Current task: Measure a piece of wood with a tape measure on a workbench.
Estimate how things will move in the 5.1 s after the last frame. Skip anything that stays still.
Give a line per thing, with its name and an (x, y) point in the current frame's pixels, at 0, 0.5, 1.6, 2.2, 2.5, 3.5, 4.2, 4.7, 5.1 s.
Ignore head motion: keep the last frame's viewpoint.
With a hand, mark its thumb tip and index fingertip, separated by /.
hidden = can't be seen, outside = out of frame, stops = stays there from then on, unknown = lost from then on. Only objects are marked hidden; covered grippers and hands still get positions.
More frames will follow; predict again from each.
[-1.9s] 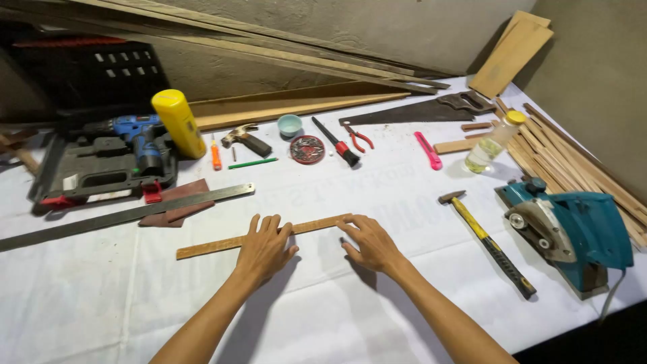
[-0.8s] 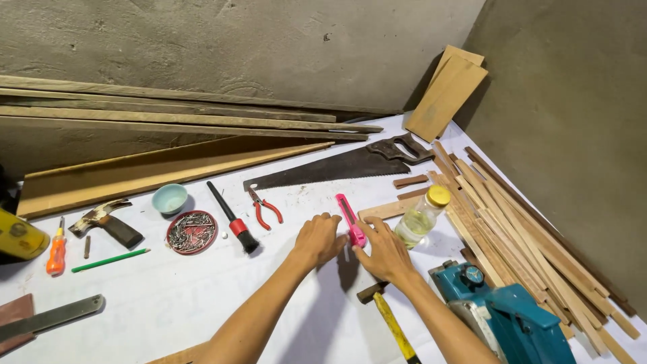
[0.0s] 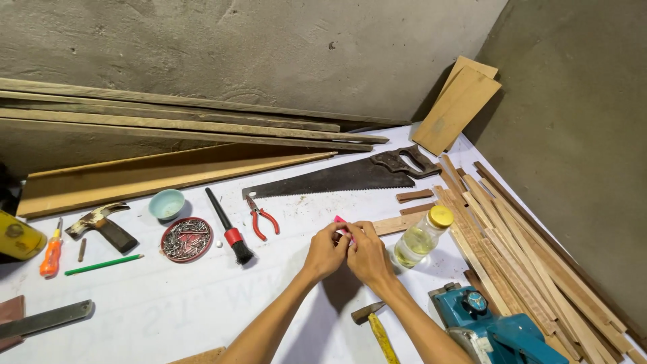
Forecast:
thin flat wooden strip: (200, 357) (200, 357) (200, 357) (200, 357) (200, 357) (200, 357) outside outside outside
pink utility knife: (345, 230) (268, 244) outside outside outside outside outside outside outside
left hand: (348, 234)/(347, 227) (269, 257)/(280, 259) outside outside outside outside outside outside outside
right hand: (352, 243)/(348, 225) (272, 275)/(264, 248) outside outside outside outside outside outside outside

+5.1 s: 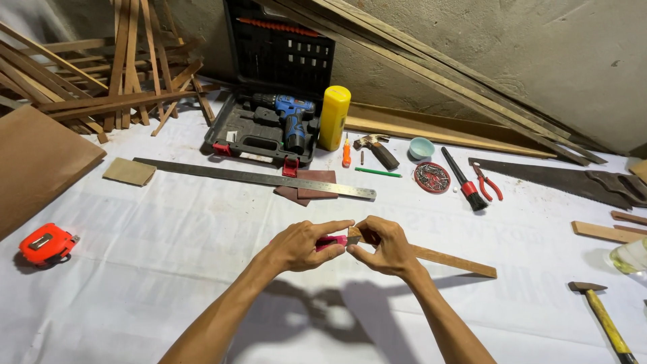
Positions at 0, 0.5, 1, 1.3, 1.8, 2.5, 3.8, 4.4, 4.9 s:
thin flat wooden strip: (423, 253) (424, 246) (426, 243) (421, 242) (429, 247) (429, 249) (423, 245) (419, 240) (421, 238)
right hand: (351, 247)/(360, 236) (353, 249)/(363, 236) (355, 241)/(363, 237) (357, 241)/(359, 231) (355, 239)/(357, 229) (353, 239)/(353, 228) (359, 230)/(354, 222) (354, 236)/(351, 221) (352, 238)/(353, 224)

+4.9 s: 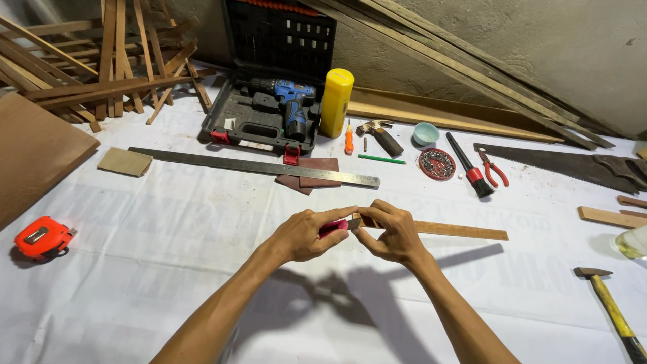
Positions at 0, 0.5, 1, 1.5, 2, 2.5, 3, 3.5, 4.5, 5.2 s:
thin flat wooden strip: (430, 227) (436, 232) (433, 236) (427, 235) (423, 238) (414, 245) (387, 234) (348, 223) (349, 236) (351, 234)
pink utility knife: (318, 231) (322, 228) (323, 228) (330, 228) (326, 221) (313, 222) (280, 224) (299, 226) (307, 241) (307, 242)
left hand: (346, 234)/(356, 208) (348, 228)/(357, 207) (348, 227)/(356, 205) (350, 228)/(356, 203) (350, 219)/(343, 224) (328, 225)/(323, 226) (312, 223)/(307, 217) (325, 221)/(320, 219) (334, 240)/(327, 235) (332, 241)/(332, 232)
right hand: (358, 227)/(358, 212) (355, 226)/(358, 213) (356, 224)/(358, 213) (358, 218)/(358, 207) (348, 231)/(349, 212) (354, 242)/(357, 229) (352, 237)/(352, 220) (347, 232)/(350, 222) (378, 247)/(383, 231) (387, 247)/(390, 233)

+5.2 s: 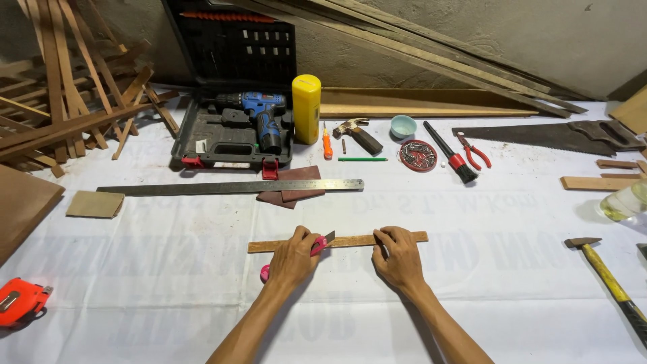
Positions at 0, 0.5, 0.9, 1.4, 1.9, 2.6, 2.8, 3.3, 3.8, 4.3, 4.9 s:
thin flat wooden strip: (339, 242) (339, 241) (339, 243) (338, 226) (305, 252) (271, 264) (270, 262) (417, 270) (439, 227) (435, 227) (428, 231)
pink utility knife: (294, 258) (294, 256) (294, 256) (290, 234) (256, 255) (317, 262) (317, 252) (302, 235) (319, 244) stops
left hand: (319, 252)/(318, 243) (319, 251)/(319, 242) (319, 252)/(318, 238) (311, 240)/(301, 237) (294, 241)/(285, 235) (350, 262)/(358, 229) (357, 246)/(356, 232) (336, 232)/(330, 226) (348, 240)/(349, 206) (348, 241)/(352, 209) (347, 243)/(352, 211)
right hand: (377, 248)/(378, 234) (377, 245)/(379, 233) (379, 246)/(381, 231) (381, 236)/(381, 231) (357, 224)/(358, 208) (324, 254)/(338, 240) (330, 250)/(330, 253) (386, 197)/(376, 199) (367, 223)/(373, 216) (364, 226)/(372, 221) (363, 227)/(369, 222)

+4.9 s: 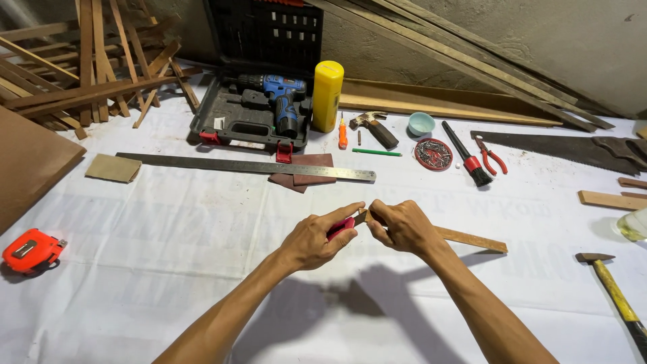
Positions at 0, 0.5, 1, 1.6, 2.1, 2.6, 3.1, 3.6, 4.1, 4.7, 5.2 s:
thin flat wooden strip: (437, 232) (435, 236) (432, 237) (433, 237) (442, 247) (435, 245) (433, 243) (442, 232) (447, 232) (460, 232) (454, 237)
pink utility knife: (328, 234) (331, 230) (332, 240) (330, 235) (334, 237) (328, 250) (328, 249) (319, 239) (316, 242) (311, 242) (314, 237)
left hand: (354, 233)/(362, 203) (358, 221)/(357, 200) (361, 238)/(362, 202) (355, 232)/(360, 207) (357, 229)/(354, 204) (353, 224)/(354, 203) (354, 222)/(354, 202) (353, 241)/(357, 206) (349, 242)/(355, 212) (343, 242)/(351, 214) (345, 235)/(344, 214)
right hand: (371, 221)/(378, 216) (369, 223)/(376, 217) (370, 220)/(378, 218) (371, 224)/(377, 221) (370, 213)/(370, 220) (366, 213)/(368, 219) (366, 210)/(369, 218) (368, 226)/(375, 221) (364, 232)/(371, 224) stops

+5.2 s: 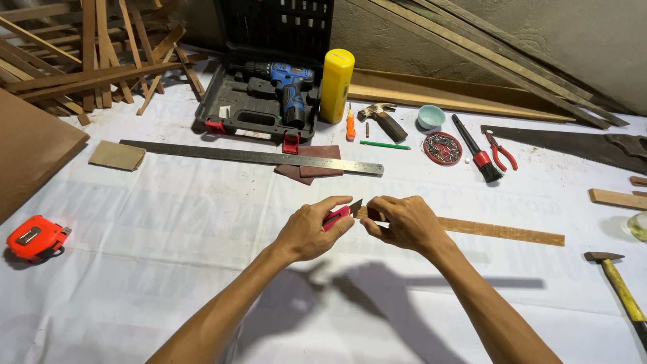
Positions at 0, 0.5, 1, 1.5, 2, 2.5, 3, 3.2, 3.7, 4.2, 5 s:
thin flat wooden strip: (461, 226) (452, 243) (438, 251) (437, 250) (437, 250) (437, 250) (437, 250) (437, 250) (437, 250) (437, 250) hidden
pink utility knife: (323, 222) (327, 226) (316, 234) (310, 230) (304, 232) (307, 238) (302, 232) (312, 234) (312, 234) (312, 234) hidden
left hand: (351, 222)/(350, 201) (352, 228)/(347, 211) (335, 232)/(328, 225) (334, 237)/(335, 214) (320, 245)/(314, 224) (322, 245)/(318, 231) (328, 233)/(320, 215) (328, 220)/(322, 203) (328, 208)/(319, 203) (225, 232)/(213, 211) (103, 164)/(100, 145)
right hand: (366, 220)/(374, 212) (360, 225)/(368, 220) (356, 242)/(356, 225) (357, 250)/(352, 223) (358, 248)/(352, 225) (355, 246)/(350, 223) (347, 232)/(342, 210) (346, 216)/(339, 195) (340, 219)/(338, 194) (258, 216)/(244, 190) (133, 176)/(117, 148)

